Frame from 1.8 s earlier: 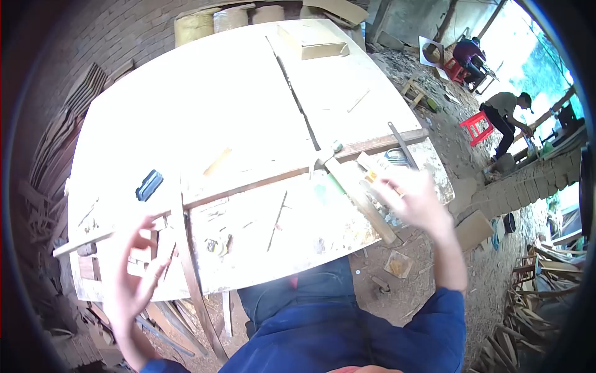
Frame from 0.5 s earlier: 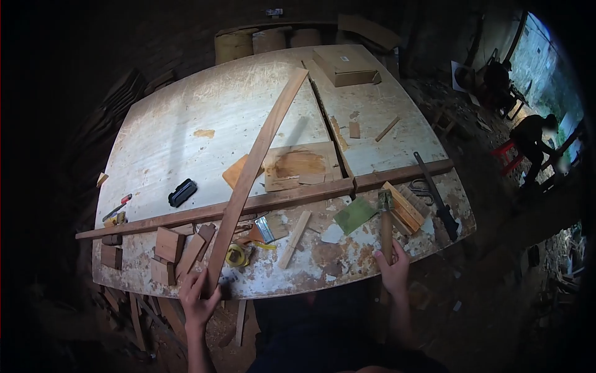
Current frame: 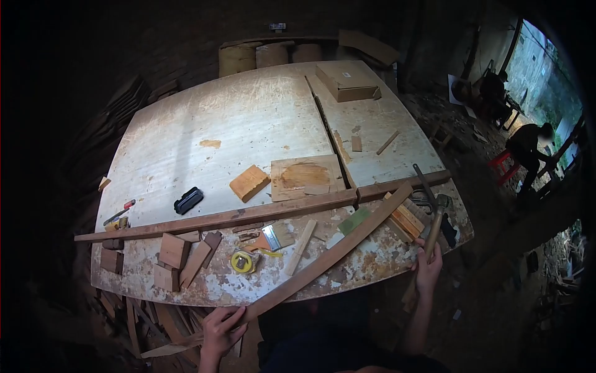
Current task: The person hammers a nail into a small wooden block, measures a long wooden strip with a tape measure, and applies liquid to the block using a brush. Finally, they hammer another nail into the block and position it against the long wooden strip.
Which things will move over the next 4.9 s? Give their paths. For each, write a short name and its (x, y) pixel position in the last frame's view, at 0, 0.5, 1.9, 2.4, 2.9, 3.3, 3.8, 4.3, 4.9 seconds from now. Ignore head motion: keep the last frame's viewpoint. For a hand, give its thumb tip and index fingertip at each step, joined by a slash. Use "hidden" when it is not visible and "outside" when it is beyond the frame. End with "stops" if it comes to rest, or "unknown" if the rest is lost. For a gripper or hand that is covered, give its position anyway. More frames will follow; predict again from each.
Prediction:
claw hammer with wooden handle: (432, 238) (401, 230) (246, 255) (250, 256) (256, 255) (257, 254) (251, 254) (213, 260) (200, 264)
long curved wooden strip: (303, 278) (269, 296) (228, 282) (225, 276) stops
small pale wooden stick: (301, 246) (301, 246) (301, 246) (226, 244) (215, 238) (223, 244) (222, 243) (218, 243) (211, 244)
left hand: (244, 324)/(244, 308) (208, 329)/(204, 317) (172, 282)/(170, 271) (202, 260)/(197, 244) (193, 244)/(190, 237) (197, 249)/(192, 237) (195, 250)/(189, 238) (189, 251)/(183, 237) (188, 250)/(180, 236)
right hand: (420, 249)/(426, 238) (392, 235)/(395, 224) (237, 269)/(242, 255) (240, 265)/(242, 256) (246, 262)/(250, 251) (245, 261)/(250, 251) (239, 262)/(246, 251) (204, 275)/(207, 266) (192, 277)/(195, 270)

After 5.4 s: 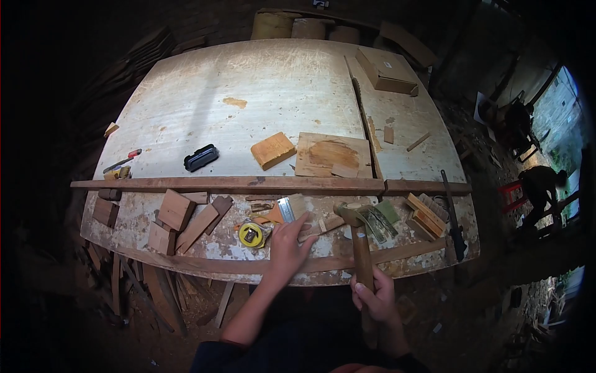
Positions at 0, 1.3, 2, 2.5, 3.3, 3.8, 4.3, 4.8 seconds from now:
claw hammer with wooden handle: (363, 259) (339, 259) (368, 256) (377, 255) (375, 247) (377, 246) (372, 247) (370, 244)
small pale wooden stick: (324, 227) (314, 227) (318, 220) (312, 220) (301, 223) stops
left hand: (315, 238)/(308, 213) (309, 236)/(300, 208) (307, 237)/(295, 204) (305, 232)/(298, 211) (349, 199)/(341, 198) (343, 196)/(337, 195) (338, 191)/(331, 192) (333, 195)/(331, 194)
right hand: (355, 282)/(352, 264) (340, 279)/(342, 262) (359, 279)/(354, 260) (371, 262)/(368, 249) (367, 260)/(365, 248) (371, 256)/(366, 244) (366, 256)/(362, 244) (362, 254)/(359, 243)

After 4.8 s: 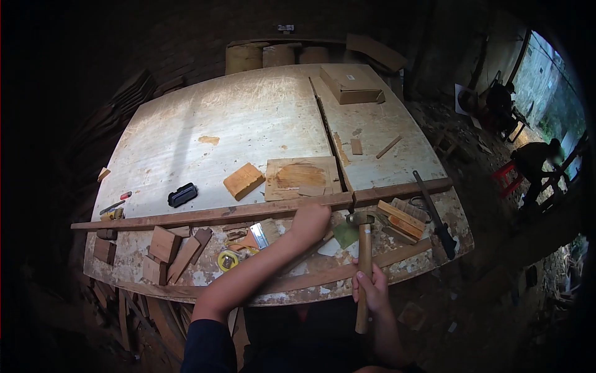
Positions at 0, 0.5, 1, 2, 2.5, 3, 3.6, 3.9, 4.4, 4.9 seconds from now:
claw hammer with wooden handle: (365, 261) (363, 261) (359, 262) (350, 261) (308, 262) (244, 260) (231, 257) (225, 256) (221, 256) (219, 256)
small pale wooden stick: (305, 256) (305, 256) (305, 256) (305, 256) (305, 256) (305, 256) (240, 244) stops
left hand: (322, 220)/(321, 219) (321, 216)/(317, 217) (325, 217)/(318, 217) (255, 271)/(252, 270) (235, 279)/(231, 279) (189, 260)/(190, 254) (194, 252)/(195, 247) (190, 249)/(190, 244) (189, 255)/(187, 252) (188, 241)/(189, 238)
right hand: (359, 272)/(354, 262) (354, 274)/(351, 261) (352, 273)/(349, 261) (343, 276)/(340, 263) (301, 277)/(303, 264) (238, 272)/(242, 263) (223, 271)/(231, 259) (218, 270)/(226, 258) (215, 269)/(222, 257) (212, 269)/(220, 256)

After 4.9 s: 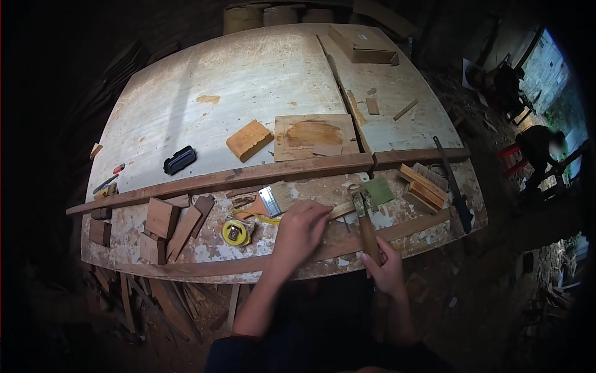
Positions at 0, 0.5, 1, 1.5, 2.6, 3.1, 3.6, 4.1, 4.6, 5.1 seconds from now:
claw hammer with wooden handle: (369, 235) (364, 238) (362, 236) (375, 242) (348, 258) (341, 247) (353, 245) (354, 238) (332, 213) (333, 210)
small pale wooden stick: (335, 213) (337, 208) (334, 208) (332, 208) (312, 215) (306, 215) (307, 213) (309, 211) (305, 214) (313, 219)
left hand: (326, 218)/(329, 212) (325, 216)/(332, 206) (324, 217)/(330, 207) (323, 220)/(331, 209) (314, 216)/(311, 186) (314, 216)/(308, 184) (312, 223)/(300, 176) (318, 214)/(304, 184) (315, 213)/(304, 194) (306, 209)/(303, 194)
right hand: (362, 256)/(365, 235) (357, 257)/(359, 238) (354, 257)/(356, 239) (362, 266)/(363, 240) (344, 278)/(341, 250) (336, 260)/(335, 242) (347, 268)/(342, 241) (348, 252)/(347, 225) (326, 224)/(329, 201) (325, 217)/(330, 196)

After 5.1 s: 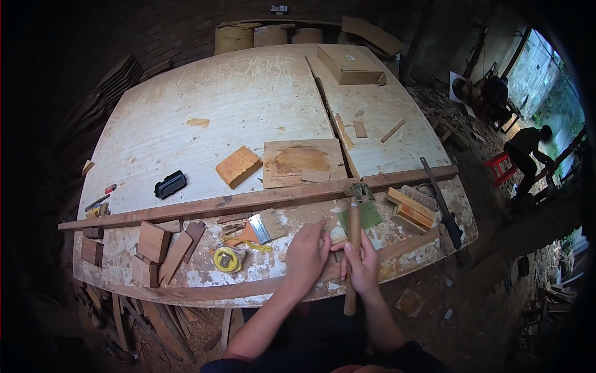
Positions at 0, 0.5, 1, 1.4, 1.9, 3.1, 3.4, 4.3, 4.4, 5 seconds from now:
claw hammer with wooden handle: (354, 237) (353, 235) (349, 236) (347, 236) (345, 236) (350, 251) (326, 272) (334, 270) (377, 278) (324, 269)
small pale wooden stick: (335, 246) (332, 244) (326, 245) (320, 245) (311, 244) (296, 239) (289, 243) (286, 241) stops
left hand: (328, 237)/(324, 222) (323, 234)/(322, 217) (323, 235)/(317, 220) (319, 233)/(316, 220) (316, 243)/(314, 224) (293, 256)/(285, 236) (292, 256)/(282, 229) (289, 258)/(274, 225) (288, 258)/(273, 225) (287, 257)/(266, 222)
right hand: (348, 244)/(350, 223) (346, 241)/(350, 220) (343, 241)/(346, 223) (340, 240)/(345, 222) (338, 241)/(342, 223) (343, 267)/(343, 240) (326, 283)/(321, 265) (339, 277)/(334, 256) (376, 300)/(368, 259) (317, 286)/(325, 265)

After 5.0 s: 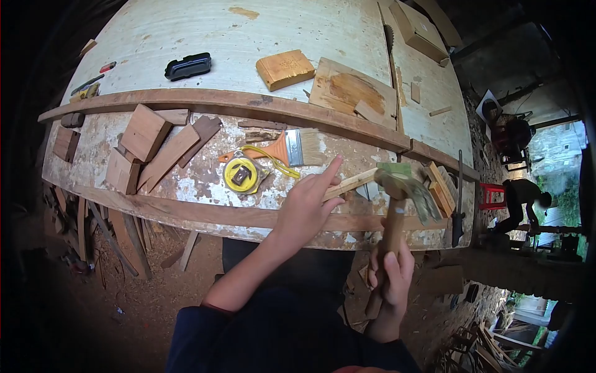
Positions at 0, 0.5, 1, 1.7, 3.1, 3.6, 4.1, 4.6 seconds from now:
claw hammer with wooden handle: (392, 231) (399, 233) (439, 265) (429, 265) (266, 142) (246, 102) (258, 109) (262, 112)
small pale wooden stick: (348, 185) (347, 184) (343, 184) (341, 182) (221, 98) (193, 73) (211, 69) (203, 76)
left hand: (341, 202)/(340, 155) (339, 201)/(339, 158) (336, 199)/(336, 158) (334, 198)/(335, 157) (217, 117)/(213, 74) (182, 97)/(186, 63) (192, 87)/(203, 70) (188, 89)/(190, 72)
right hand: (392, 251)/(383, 225) (405, 253)/(394, 222) (428, 295)/(419, 243) (412, 291)/(403, 243) (220, 177)/(254, 144) (226, 108)/(253, 97) (246, 117)/(256, 105) (252, 116)/(261, 103)

